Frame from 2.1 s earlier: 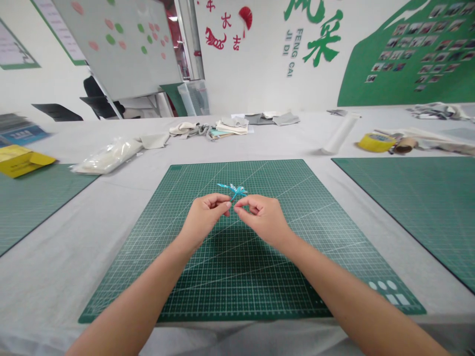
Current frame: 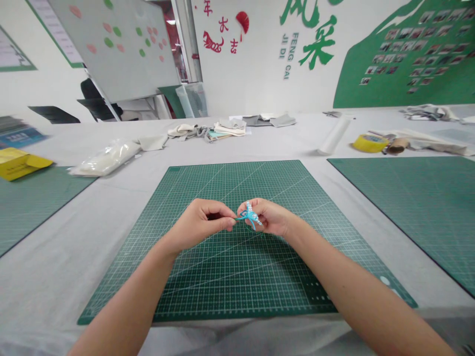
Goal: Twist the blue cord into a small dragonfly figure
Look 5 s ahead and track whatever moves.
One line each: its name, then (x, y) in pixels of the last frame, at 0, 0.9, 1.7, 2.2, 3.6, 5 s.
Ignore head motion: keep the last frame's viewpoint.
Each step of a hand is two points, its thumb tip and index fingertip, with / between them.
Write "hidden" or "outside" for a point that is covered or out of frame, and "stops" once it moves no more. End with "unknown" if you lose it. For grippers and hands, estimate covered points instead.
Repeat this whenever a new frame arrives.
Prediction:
blue cord dragonfly figure: (250, 216) (232, 192) (248, 224) (246, 229) (226, 189) (247, 210)
left hand: (234, 222)/(236, 226) (224, 203)/(227, 204) (231, 227)/(237, 232) (228, 230)/(232, 238) (218, 199)/(222, 202) (232, 219)/(234, 224)
right hand: (243, 218)/(244, 216) (233, 217)/(234, 219) (239, 207)/(235, 212) (241, 207)/(239, 211) (234, 221)/(232, 226) (242, 206)/(241, 208)

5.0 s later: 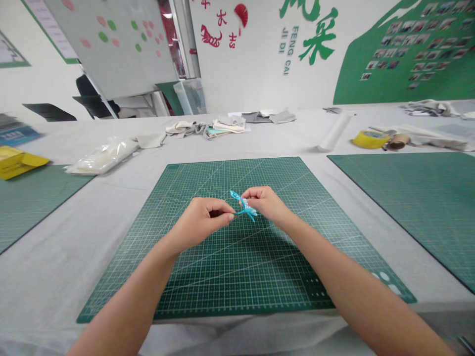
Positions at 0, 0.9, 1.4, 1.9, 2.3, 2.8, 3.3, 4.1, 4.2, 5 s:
blue cord dragonfly figure: (246, 208) (231, 192) (245, 215) (248, 219) (228, 185) (228, 188) (244, 213) (237, 196) (234, 190) (238, 205)
left hand: (231, 216)/(234, 222) (223, 203)/(226, 205) (228, 220)/(234, 225) (233, 224)/(237, 230) (222, 197)/(223, 201) (221, 199)/(224, 199) (230, 221)/(235, 225) (228, 206)/(229, 211) (225, 201)/(226, 206) (227, 214)/(232, 219)
right hand: (242, 203)/(241, 205) (232, 218)/(232, 222) (241, 200)/(237, 203) (241, 200)/(241, 203) (238, 207)/(237, 210) (233, 214)/(233, 219) (242, 201)/(238, 205) (240, 204)/(240, 210) (239, 206)/(237, 211) (239, 201)/(236, 205)

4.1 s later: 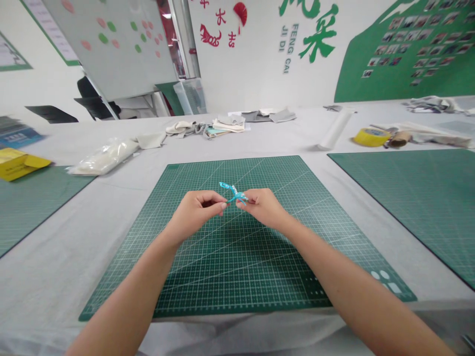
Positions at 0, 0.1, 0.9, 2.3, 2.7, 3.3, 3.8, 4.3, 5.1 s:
blue cord dragonfly figure: (236, 195) (233, 189) (237, 204) (227, 184) (231, 190) (245, 217) (247, 211) (227, 185) (240, 207)
left hand: (227, 205)/(227, 210) (224, 201)/(225, 205) (226, 214)/(231, 219) (220, 196)/(222, 198) (223, 202)/(226, 203) (228, 221)/(234, 226) (233, 219)/(237, 223) (220, 197)/(223, 198) (229, 216)/(235, 219)
right hand: (239, 203)/(239, 209) (238, 205)/(237, 210) (238, 200)/(235, 205) (234, 213)/(234, 216) (230, 217)/(231, 222) (241, 201)/(237, 205) (244, 201)/(242, 205) (237, 213)/(235, 219) (238, 202)/(240, 207)

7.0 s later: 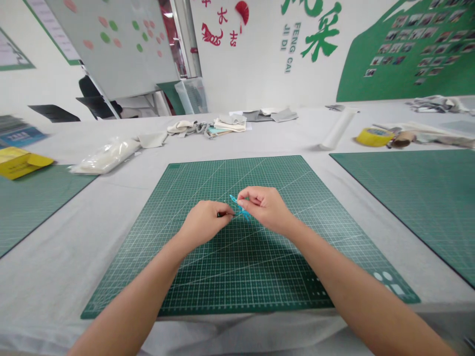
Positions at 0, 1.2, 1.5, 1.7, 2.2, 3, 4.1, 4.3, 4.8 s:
blue cord dragonfly figure: (240, 207) (227, 184) (231, 190) (232, 195) (250, 229) (225, 182) (248, 225) (247, 211) (226, 182)
left hand: (230, 216)/(235, 221) (221, 196)/(224, 198) (224, 202)/(228, 201) (228, 209)/(232, 212) (233, 231)/(239, 238) (219, 194)/(221, 195) (233, 228)/(240, 235) (233, 219)/(237, 223) (220, 195)/(223, 195)
right hand: (240, 201)/(241, 207) (234, 214)/(233, 219) (234, 212)/(233, 217) (238, 204)/(239, 209) (241, 202)/(239, 206) (235, 213)/(233, 218) (241, 201)/(239, 205) (244, 199)/(241, 203) (236, 209)/(235, 214)

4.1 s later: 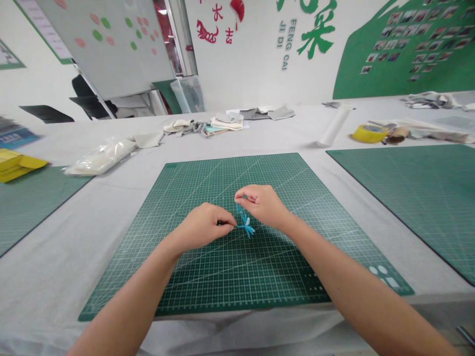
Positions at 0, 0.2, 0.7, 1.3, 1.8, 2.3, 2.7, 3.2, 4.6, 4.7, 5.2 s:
blue cord dragonfly figure: (246, 223) (244, 209) (223, 181) (233, 201) (244, 223) (232, 190) (222, 182) (226, 188) (230, 188) (228, 185) (226, 185)
left hand: (230, 227)/(238, 233) (230, 218)/(235, 222) (217, 194)/(220, 193) (225, 211)/(230, 216) (229, 225)/(233, 233) (224, 202)/(226, 203) (216, 194)/(219, 192) (219, 200)/(223, 199) (223, 201)/(226, 202) (221, 197)/(223, 197) (219, 198)/(223, 195)
right hand: (238, 199)/(236, 203) (241, 197)/(239, 201) (234, 208)/(232, 213) (235, 201)/(235, 206) (237, 199)/(236, 203) (237, 203)/(239, 206) (232, 209)/(233, 213) (232, 207)/(233, 211) (235, 203)/(237, 206) (235, 204)/(236, 206) (231, 210)/(231, 214)

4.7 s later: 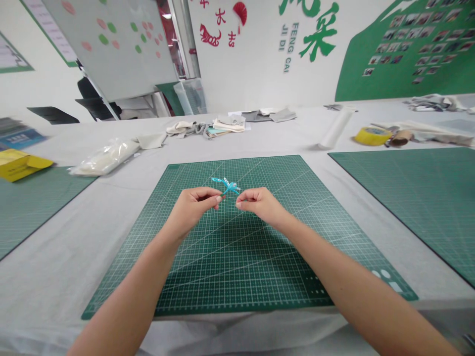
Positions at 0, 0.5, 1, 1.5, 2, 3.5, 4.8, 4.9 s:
blue cord dragonfly figure: (229, 186) (228, 186) (237, 204) (246, 223) (227, 182) (249, 221) (231, 196) (236, 203)
left hand: (223, 198)/(225, 198) (221, 199)/(224, 196) (228, 215)/(236, 219) (231, 226)/(239, 233) (220, 195)/(222, 195) (234, 225)/(243, 230) (225, 208)/(232, 208) (227, 213)/(235, 214)

